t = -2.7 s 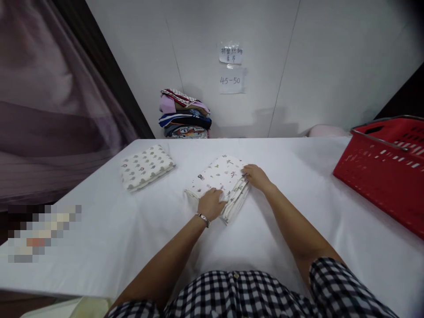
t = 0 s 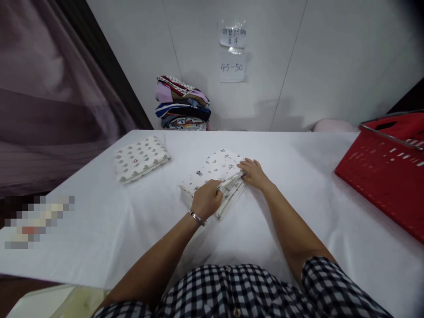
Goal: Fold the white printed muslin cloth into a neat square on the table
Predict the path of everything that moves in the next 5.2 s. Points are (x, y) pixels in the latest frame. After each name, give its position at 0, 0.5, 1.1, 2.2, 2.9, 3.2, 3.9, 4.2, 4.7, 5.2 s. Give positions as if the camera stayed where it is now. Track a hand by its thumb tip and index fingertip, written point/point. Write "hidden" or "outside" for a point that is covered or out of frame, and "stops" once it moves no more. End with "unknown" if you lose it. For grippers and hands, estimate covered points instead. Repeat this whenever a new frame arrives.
left hand: (218, 191)/(222, 189) (225, 203)/(227, 201) (221, 210)/(226, 199) (185, 201)/(191, 194) (202, 189)/(205, 184) (218, 188)/(220, 185) (217, 185)/(216, 188) (217, 186)/(218, 187) (237, 186)/(241, 184) (240, 186)/(242, 185)
right hand: (245, 175)/(237, 166) (251, 173)/(242, 172) (251, 168)/(249, 162) (239, 174)/(246, 161) (245, 172)/(243, 171) (243, 188)/(241, 186) (242, 187)/(240, 188) (254, 184)/(251, 183) (253, 195)/(249, 187) (246, 195)/(248, 186)

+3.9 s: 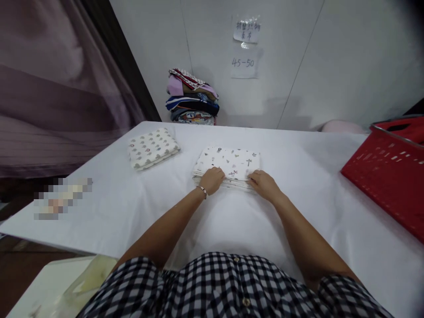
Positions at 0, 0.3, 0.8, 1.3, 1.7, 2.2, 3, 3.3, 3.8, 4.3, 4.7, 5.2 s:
left hand: (225, 176)/(224, 179) (225, 177)/(225, 178) (244, 179)/(248, 177) (247, 178)/(250, 177) (247, 180)/(249, 180) (248, 182)/(248, 183) (226, 182)/(229, 181) (211, 178)/(215, 176) (201, 180)/(207, 177) (207, 179)/(210, 176) (222, 179)/(225, 177) (224, 180)/(226, 178)
right hand: (250, 180)/(247, 180) (261, 177)/(258, 177) (260, 187)/(256, 180) (253, 187)/(255, 179) (254, 187)/(253, 178) (256, 184)/(256, 180) (256, 187)/(254, 186) (256, 187)/(254, 185) (257, 186)/(254, 186) (257, 187)/(252, 184) (255, 187)/(248, 182) (254, 188)/(248, 181)

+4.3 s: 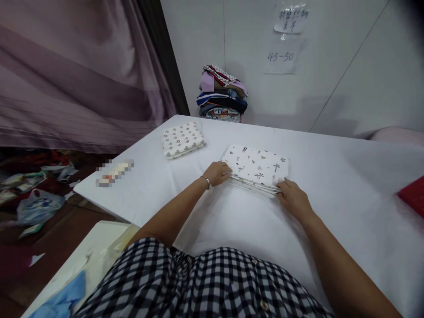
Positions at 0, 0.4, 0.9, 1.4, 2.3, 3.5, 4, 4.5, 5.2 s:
left hand: (230, 175)/(232, 173) (244, 178)/(247, 176) (246, 179)/(248, 177) (249, 178)/(249, 179) (249, 179)/(248, 181) (250, 181)/(256, 181) (248, 185)/(255, 179) (249, 181)/(254, 178) (253, 186)/(258, 184)

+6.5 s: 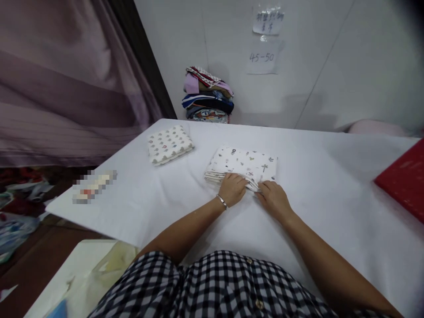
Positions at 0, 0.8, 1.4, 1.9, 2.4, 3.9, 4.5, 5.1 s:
left hand: (245, 186)/(247, 185) (234, 186)/(239, 186) (209, 182)/(213, 179) (206, 170)/(208, 170) (210, 169)/(207, 172) (207, 179)/(212, 177) (209, 185)/(208, 181) (210, 182)/(210, 176)
right hand: (257, 193)/(257, 186) (267, 194)/(262, 193) (268, 195)/(261, 193) (268, 195)/(262, 193) (268, 195)/(260, 191) (273, 194)/(265, 193) stops

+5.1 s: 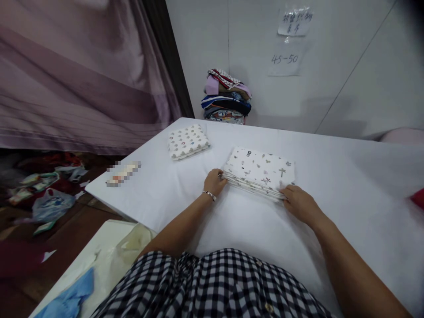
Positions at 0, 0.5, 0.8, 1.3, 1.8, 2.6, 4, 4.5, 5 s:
left hand: (224, 179)/(223, 174) (219, 177)/(219, 174) (219, 177)/(218, 176) (219, 177)/(218, 177) (220, 178)/(219, 179) (218, 179)/(220, 177) (223, 173)/(218, 178) (231, 184)/(236, 177) (238, 181)/(242, 180)
right hand: (288, 199)/(281, 197) (283, 201)/(275, 198) (283, 201)/(273, 195) (282, 201)/(272, 194) (283, 201)/(274, 195) (283, 201)/(273, 194) (284, 201)/(274, 195) (285, 200)/(276, 196) (278, 195)/(274, 194)

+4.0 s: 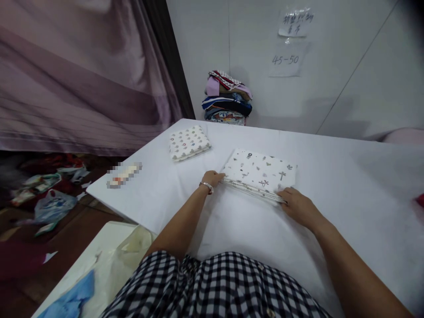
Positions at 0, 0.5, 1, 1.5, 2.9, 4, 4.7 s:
left hand: (224, 174)/(219, 179) (233, 186)/(238, 178) (240, 182)/(243, 181) (244, 181)/(244, 182) (241, 188)/(244, 184) (255, 204)/(257, 186) (236, 173)/(235, 167)
right hand: (286, 203)/(276, 197) (287, 202)/(278, 197) (280, 197)/(276, 196) (273, 196)/(271, 194) (277, 204)/(270, 197) (271, 176)/(276, 167) (272, 175)/(273, 171)

